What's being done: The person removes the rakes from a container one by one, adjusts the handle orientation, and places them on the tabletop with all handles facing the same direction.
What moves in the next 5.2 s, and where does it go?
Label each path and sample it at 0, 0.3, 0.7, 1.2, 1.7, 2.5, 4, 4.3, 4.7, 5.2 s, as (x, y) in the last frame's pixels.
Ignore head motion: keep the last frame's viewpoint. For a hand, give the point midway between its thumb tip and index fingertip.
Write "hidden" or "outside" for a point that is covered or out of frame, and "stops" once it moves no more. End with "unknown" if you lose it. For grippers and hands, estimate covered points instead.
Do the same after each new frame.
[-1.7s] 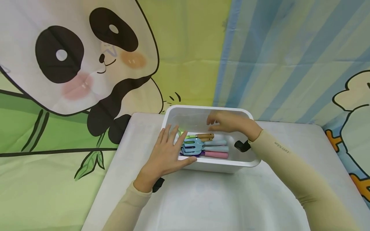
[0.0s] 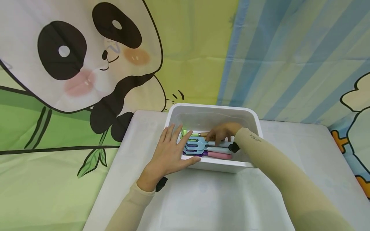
light blue toy rake: (207, 143) (208, 142) (212, 140) (220, 134) (234, 127) (278, 125) (282, 145) (282, 145) (284, 146) (285, 146)
right hand: (210, 145) (210, 144) (214, 141) (221, 134) (234, 126) (271, 124) (275, 147) stops

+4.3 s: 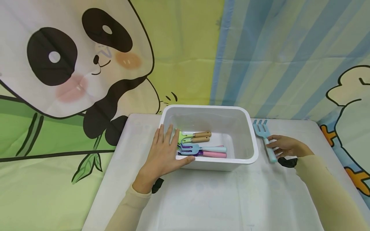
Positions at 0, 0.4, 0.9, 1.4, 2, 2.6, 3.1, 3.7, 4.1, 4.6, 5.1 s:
right hand: (266, 145) (266, 144) (267, 144) (269, 127) (249, 114) (210, 121) (200, 132) (202, 147) (201, 151) (205, 148) (203, 145)

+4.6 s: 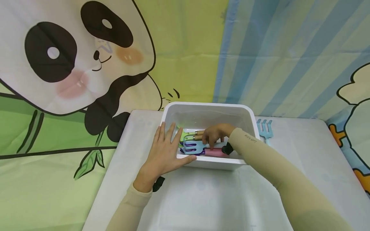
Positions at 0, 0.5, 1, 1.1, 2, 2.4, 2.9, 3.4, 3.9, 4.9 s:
light blue toy rake: (206, 146) (206, 141) (209, 133) (210, 131) (238, 116) (262, 117) (288, 129) (288, 137) (285, 140) (285, 142)
right hand: (207, 147) (205, 144) (209, 134) (211, 133) (237, 118) (260, 119) (286, 130) (288, 138) (285, 143) (285, 145)

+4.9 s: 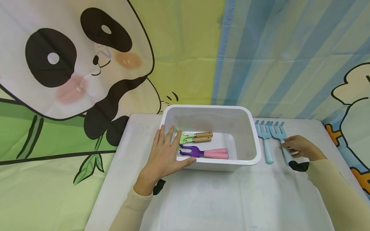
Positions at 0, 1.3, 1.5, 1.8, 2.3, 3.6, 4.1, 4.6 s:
right hand: (283, 145) (261, 116) (250, 112) (227, 115) (202, 127) (203, 157) (204, 160) (204, 161)

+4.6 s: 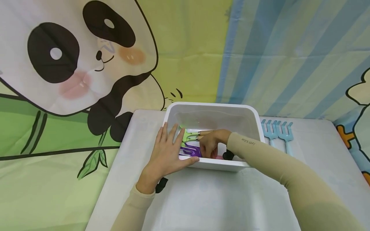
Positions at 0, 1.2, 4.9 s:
purple rake with pink handle: (205, 153) (212, 144) (310, 155)
right hand: (207, 161) (214, 146) (308, 135)

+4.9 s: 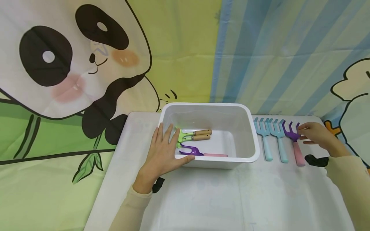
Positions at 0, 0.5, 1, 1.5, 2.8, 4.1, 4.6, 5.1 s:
purple rake with pink handle: (203, 155) (203, 155) (203, 155) (203, 155) (203, 155) (202, 154) (204, 145) (214, 129)
right hand: (298, 131) (277, 117) (249, 110) (217, 116) (202, 155) (203, 157) (207, 148) (216, 132)

